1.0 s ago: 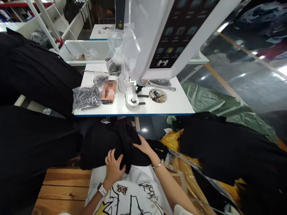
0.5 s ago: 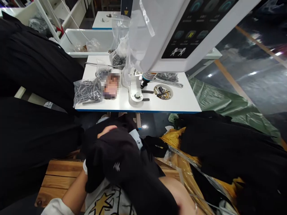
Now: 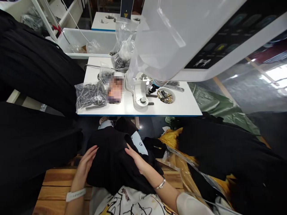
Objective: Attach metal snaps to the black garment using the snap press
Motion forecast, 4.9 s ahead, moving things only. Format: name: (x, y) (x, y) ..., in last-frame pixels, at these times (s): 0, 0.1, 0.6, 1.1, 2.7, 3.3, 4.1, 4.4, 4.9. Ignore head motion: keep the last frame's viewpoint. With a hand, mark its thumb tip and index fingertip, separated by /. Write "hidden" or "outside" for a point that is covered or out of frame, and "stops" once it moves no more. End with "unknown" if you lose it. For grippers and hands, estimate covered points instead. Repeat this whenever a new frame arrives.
black garment: (114, 160) (112, 157) (130, 163) outside hidden (154, 177) (152, 150) (145, 150) (148, 151)
right hand: (123, 148)/(119, 140) (119, 152)/(116, 141) (143, 164)/(134, 146) unknown

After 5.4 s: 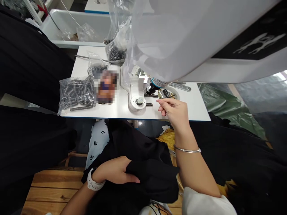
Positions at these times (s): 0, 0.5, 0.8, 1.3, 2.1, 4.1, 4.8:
black garment: (137, 167) (135, 166) (136, 166) (137, 166) (136, 166) (128, 157) (130, 158)
left hand: (139, 183)/(134, 181) (139, 181)/(135, 182) (139, 181)/(131, 179) (139, 181)/(135, 181) (138, 180)/(134, 180) (118, 123)/(109, 125) (119, 122)/(108, 125)
right hand: (157, 101)/(156, 102) (144, 97)/(144, 96) (146, 95)/(145, 91) (142, 96)/(142, 89) (145, 96)/(147, 91) (159, 82)/(159, 81) (147, 96)/(145, 98)

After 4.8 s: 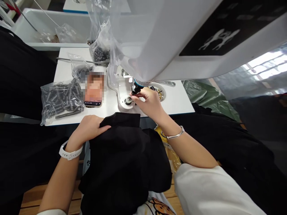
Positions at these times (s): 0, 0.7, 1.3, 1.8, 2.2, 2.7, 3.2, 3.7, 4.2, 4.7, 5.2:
black garment: (123, 161) (125, 159) (126, 163) (126, 163) (127, 162) (125, 165) (130, 180) (130, 191) (132, 200) (131, 196) (130, 185)
small metal snap: (131, 96) (130, 98) (130, 98) (129, 98) (130, 98) (128, 101) stops
left hand: (110, 125)/(99, 129) (110, 124)/(97, 129) (110, 124)/(98, 130) (111, 124)/(96, 129) (111, 124)/(97, 130) (113, 127)/(109, 127) (110, 133)/(110, 131) (119, 153)/(95, 120) (139, 181)/(131, 153) (133, 167)/(125, 168) (115, 143)/(108, 135)
right hand: (134, 97)/(132, 99) (132, 97)/(134, 101) (132, 98)/(131, 100) (132, 99)/(131, 99) (132, 98)/(131, 100) (141, 119)/(142, 113) (153, 129)/(152, 115) (158, 142)/(147, 139) (146, 172)/(144, 171) (144, 166)/(143, 129) (150, 151)/(148, 141)

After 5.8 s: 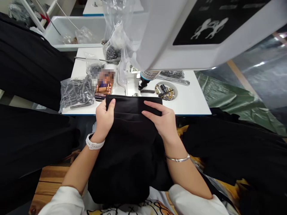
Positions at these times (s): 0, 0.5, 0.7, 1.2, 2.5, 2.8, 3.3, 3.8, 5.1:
black garment: (128, 148) (128, 140) (129, 139) (132, 139) stops
left hand: (114, 99)/(116, 101) (119, 91)/(119, 95) (120, 91)/(120, 94) (121, 94)/(121, 94) unknown
right hand: (142, 111)/(144, 102) (143, 102)/(146, 92) (143, 102)/(146, 92) (145, 102)/(147, 92) stops

